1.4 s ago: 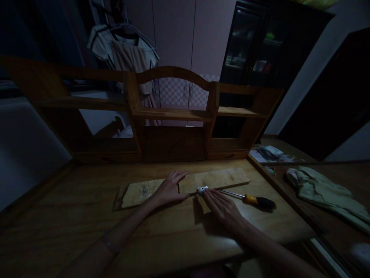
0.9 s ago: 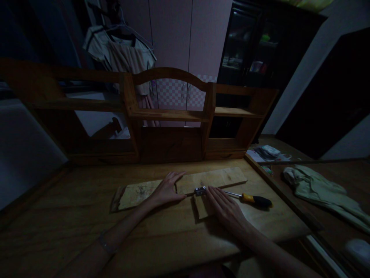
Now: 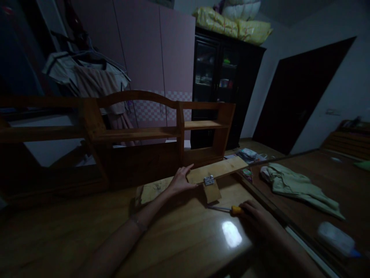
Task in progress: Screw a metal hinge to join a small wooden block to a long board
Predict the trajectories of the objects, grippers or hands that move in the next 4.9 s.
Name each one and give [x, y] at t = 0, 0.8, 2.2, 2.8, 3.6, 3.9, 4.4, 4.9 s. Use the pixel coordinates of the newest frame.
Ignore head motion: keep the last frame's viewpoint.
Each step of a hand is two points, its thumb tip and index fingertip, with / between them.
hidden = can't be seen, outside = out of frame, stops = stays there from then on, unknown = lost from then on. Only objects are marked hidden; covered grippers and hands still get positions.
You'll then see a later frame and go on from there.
yellow and black screwdriver: [236, 210] [247, 210] [245, 206] [245, 206] [244, 207] [245, 209] [229, 192] [211, 173]
long wooden board: [194, 178] [211, 178] [209, 178] [209, 178] [211, 178] [190, 184] [147, 206] [143, 206]
small wooden block with metal hinge: [212, 192] [229, 189] [227, 190] [227, 190] [227, 190] [209, 198] [171, 220] [166, 219]
left hand: [197, 186]/[194, 164] [215, 185]/[210, 167] unknown
right hand: [242, 212]/[239, 210] [257, 215]/[251, 207] unknown

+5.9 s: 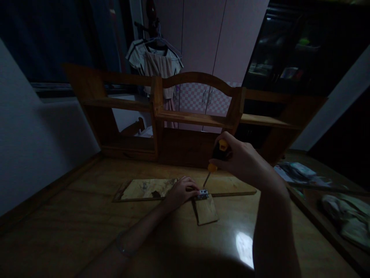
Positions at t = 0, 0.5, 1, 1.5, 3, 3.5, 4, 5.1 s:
yellow and black screwdriver: [213, 164] [208, 170] stops
right hand: [213, 161]/[218, 147] [206, 166]/[210, 155] [202, 166]/[206, 153] [202, 166]/[206, 155] [203, 154]/[203, 152] [204, 158]/[204, 151] [203, 159]/[203, 151] [203, 160]/[204, 155]

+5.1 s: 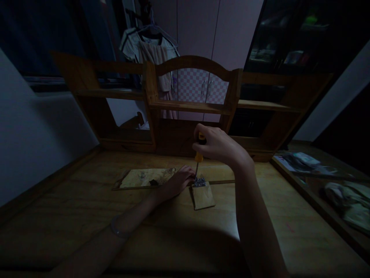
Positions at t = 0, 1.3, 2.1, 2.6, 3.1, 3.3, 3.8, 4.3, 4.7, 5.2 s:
yellow and black screwdriver: [199, 155] [199, 154] [214, 145] [232, 143] [239, 149] [233, 150] [218, 154] [214, 154] stops
left hand: [195, 178]/[195, 179] [196, 178]/[194, 177] [195, 177]/[193, 176] [160, 153]/[159, 153] [113, 163]/[110, 164] [179, 164]/[179, 162] [204, 180]/[208, 175] stops
right hand: [196, 144]/[197, 139] [198, 143]/[196, 135] [219, 133]/[216, 123] [242, 129]/[238, 117] [245, 135]/[242, 127] [238, 137]/[234, 129] [222, 141]/[219, 135] [218, 142]/[215, 137] [216, 142]/[213, 137] [212, 144]/[211, 139]

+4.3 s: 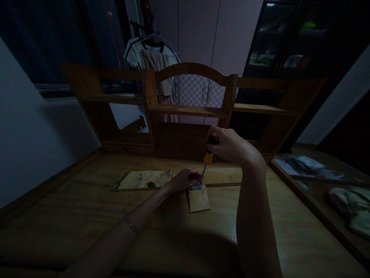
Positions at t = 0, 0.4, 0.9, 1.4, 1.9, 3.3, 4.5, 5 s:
right hand: [212, 145]/[209, 140] [210, 145]/[207, 140] [206, 147]/[205, 142] [199, 145]/[202, 140] [196, 141]/[203, 138] [201, 144]/[203, 137] [198, 142]/[202, 137] [203, 142]/[204, 137]

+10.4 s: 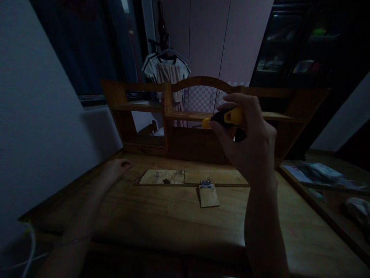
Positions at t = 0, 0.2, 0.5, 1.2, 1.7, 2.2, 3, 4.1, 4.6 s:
yellow and black screwdriver: [215, 121] [160, 153] [155, 194] [187, 203] [228, 169] [214, 171] [207, 165] [207, 164] [237, 159]
right hand: [218, 123]/[224, 101] [171, 163]/[156, 150] [166, 215]/[152, 204] [198, 212]/[201, 197] [241, 159]/[246, 162] [217, 163]/[226, 164] [207, 151]/[209, 146] [207, 151]/[209, 141] [249, 146]/[256, 142]

